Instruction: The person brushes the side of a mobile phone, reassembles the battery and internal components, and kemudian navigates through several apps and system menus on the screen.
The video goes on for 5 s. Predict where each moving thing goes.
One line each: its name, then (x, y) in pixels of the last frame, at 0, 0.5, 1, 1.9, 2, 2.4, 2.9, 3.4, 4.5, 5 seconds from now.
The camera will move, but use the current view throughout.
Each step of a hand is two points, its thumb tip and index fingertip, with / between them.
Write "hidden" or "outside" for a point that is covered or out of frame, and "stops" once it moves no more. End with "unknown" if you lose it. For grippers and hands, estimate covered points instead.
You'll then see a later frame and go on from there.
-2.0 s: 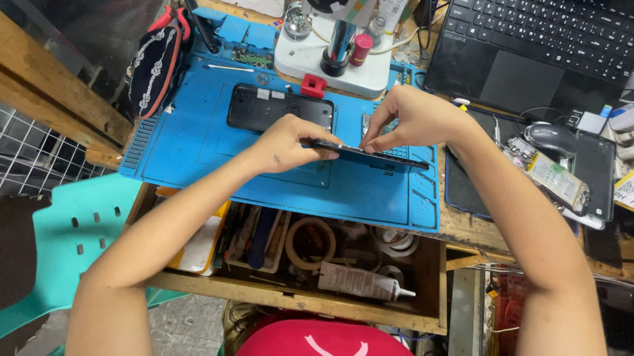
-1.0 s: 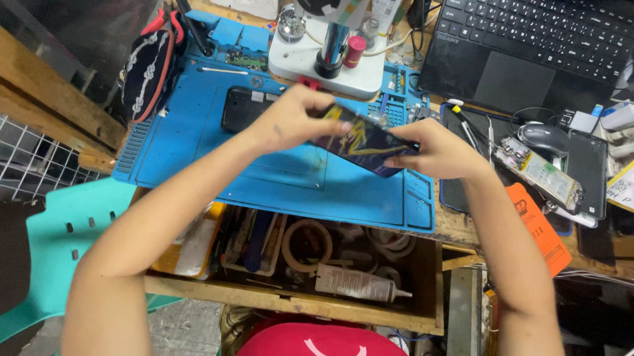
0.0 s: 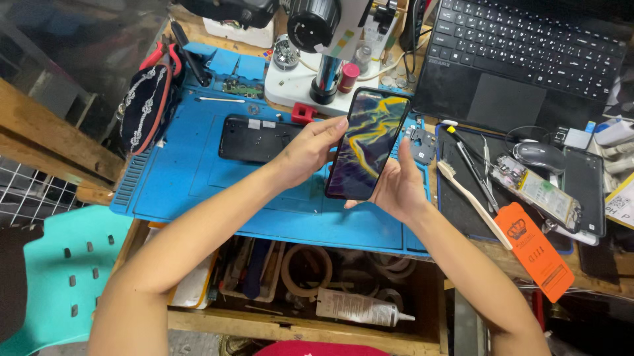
black touchscreen smartphone: (368, 144) (363, 144) (356, 139) (357, 146) (358, 148) (359, 151) (358, 148) stops
left hand: (342, 121)/(366, 124) (336, 118)/(360, 121) (330, 113)/(351, 114) (333, 116)/(355, 119) (333, 116)/(357, 119) (336, 118)/(359, 123) (335, 118)/(356, 119) (336, 119)/(357, 124) (331, 116)/(353, 119) (331, 117)/(351, 121)
right hand: (402, 143)/(352, 151) (371, 172)/(352, 157) (401, 151)/(411, 124) (399, 144)/(399, 109) (396, 144)/(401, 105) (389, 156)/(385, 123) (372, 169)/(361, 149) (383, 151)/(381, 122) (359, 182)/(354, 155) (370, 152)/(363, 122)

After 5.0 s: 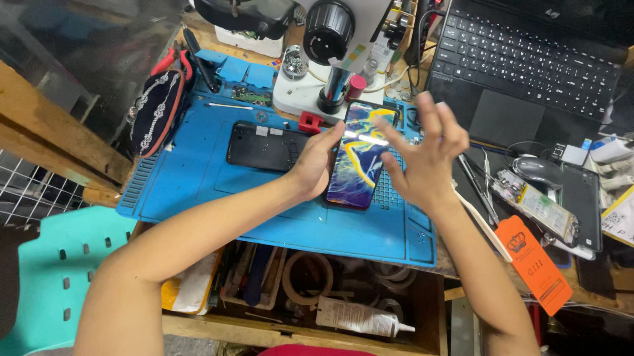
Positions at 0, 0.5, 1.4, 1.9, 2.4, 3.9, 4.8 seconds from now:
left hand: (339, 122)/(359, 127) (344, 124)/(363, 129) (360, 148)/(369, 137) (361, 149)/(371, 137) (361, 152)/(371, 138) (359, 153)/(369, 140) (352, 147)/(371, 141)
right hand: (377, 158)/(371, 129) (366, 167)/(362, 137) (383, 140)/(380, 117) (378, 136)/(383, 120) (374, 133)/(386, 115) (364, 138)/(381, 121) (365, 139)/(387, 121)

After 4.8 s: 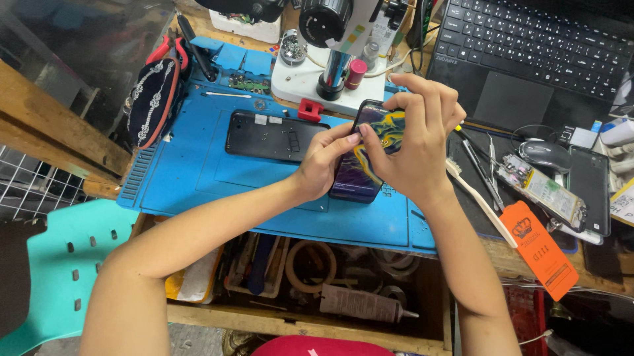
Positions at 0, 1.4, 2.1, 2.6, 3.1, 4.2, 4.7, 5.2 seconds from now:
black touchscreen smartphone: (368, 151) (383, 175) (376, 164) (369, 155) stops
left hand: (352, 136)/(372, 129) (368, 170)/(393, 136) (358, 137)/(396, 139) (348, 124)/(387, 134) (343, 115)/(384, 127) (342, 114)/(382, 125) (342, 114)/(383, 128) (343, 117)/(382, 134)
right hand: (366, 127)/(389, 107) (386, 166)/(397, 153) (355, 210)/(365, 184) (399, 141)/(434, 112) (361, 205)/(347, 194) (372, 205)/(361, 188) (369, 200)/(365, 175) (362, 193)/(364, 164)

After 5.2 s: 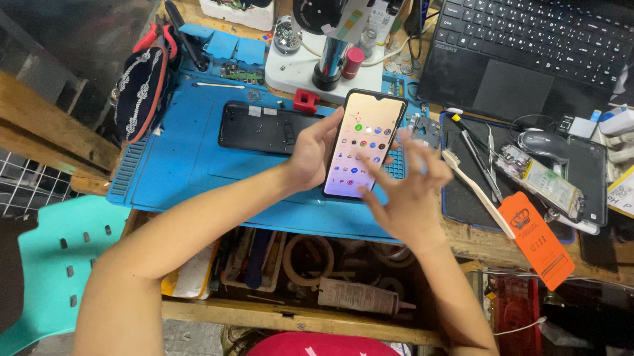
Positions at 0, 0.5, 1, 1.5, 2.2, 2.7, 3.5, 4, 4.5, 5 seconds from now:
black touchscreen smartphone: (364, 144) (363, 147) (365, 147) (363, 147) (362, 151) (360, 158) (360, 158) (370, 154) (373, 163) (371, 168)
left hand: (339, 110)/(379, 127) (338, 111)/(379, 122) (339, 112)/(376, 118) (338, 112)/(376, 122) (339, 114)/(368, 118) (361, 147)/(371, 135) (361, 149)/(371, 138) (363, 144)/(379, 134) (349, 145)/(398, 144) (342, 135)/(383, 151)
right hand: (360, 187)/(361, 158) (361, 188)/(368, 153) (375, 163)/(383, 122) (380, 192)/(380, 158) (396, 175)/(397, 162) (386, 176)/(385, 169) (387, 176)/(385, 167) (405, 157)/(407, 147) (422, 138)/(429, 128) (419, 141)/(426, 135)

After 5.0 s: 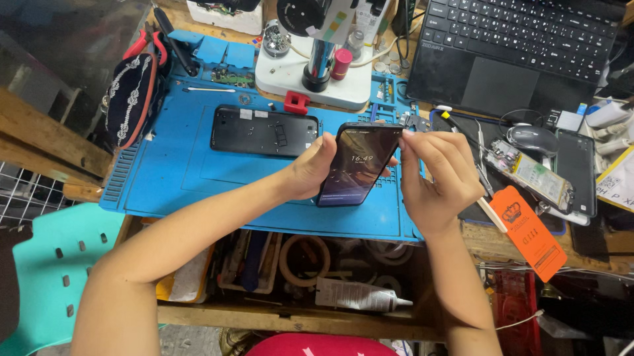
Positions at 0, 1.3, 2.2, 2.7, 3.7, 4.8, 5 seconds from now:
black touchscreen smartphone: (359, 165) (343, 167) (341, 166) (342, 166) (342, 165) (347, 160) (348, 162)
left hand: (329, 134)/(371, 149) (321, 103)/(365, 129) (321, 103)/(367, 129) (319, 103)/(370, 131) (321, 102)/(368, 130) (320, 102)/(371, 106) (323, 104)/(373, 101)
right hand: (405, 137)/(410, 131) (369, 180)/(369, 160) (369, 177)/(370, 156) (370, 175)/(371, 154) (373, 171)/(370, 153) (391, 141)/(395, 128) (391, 131)/(394, 120)

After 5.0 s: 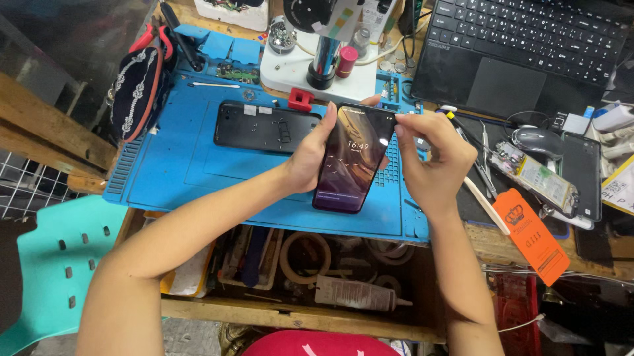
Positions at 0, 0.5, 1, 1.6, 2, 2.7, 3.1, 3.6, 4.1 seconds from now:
left hand: (331, 99)/(380, 97) (330, 110)/(385, 97) (333, 114)/(385, 101) (333, 112)/(385, 103) (334, 114)/(386, 104) (325, 94)/(377, 91) (326, 92)/(376, 93) (321, 96)/(374, 92) (327, 108)/(381, 98)
right hand: (399, 127)/(402, 116) (402, 121)/(404, 115) (405, 120)/(410, 116) (409, 122)/(411, 116) (406, 127)/(408, 120) (380, 147)/(381, 124) (368, 155)/(360, 136) (344, 186)/(333, 159) (384, 148)/(405, 104)

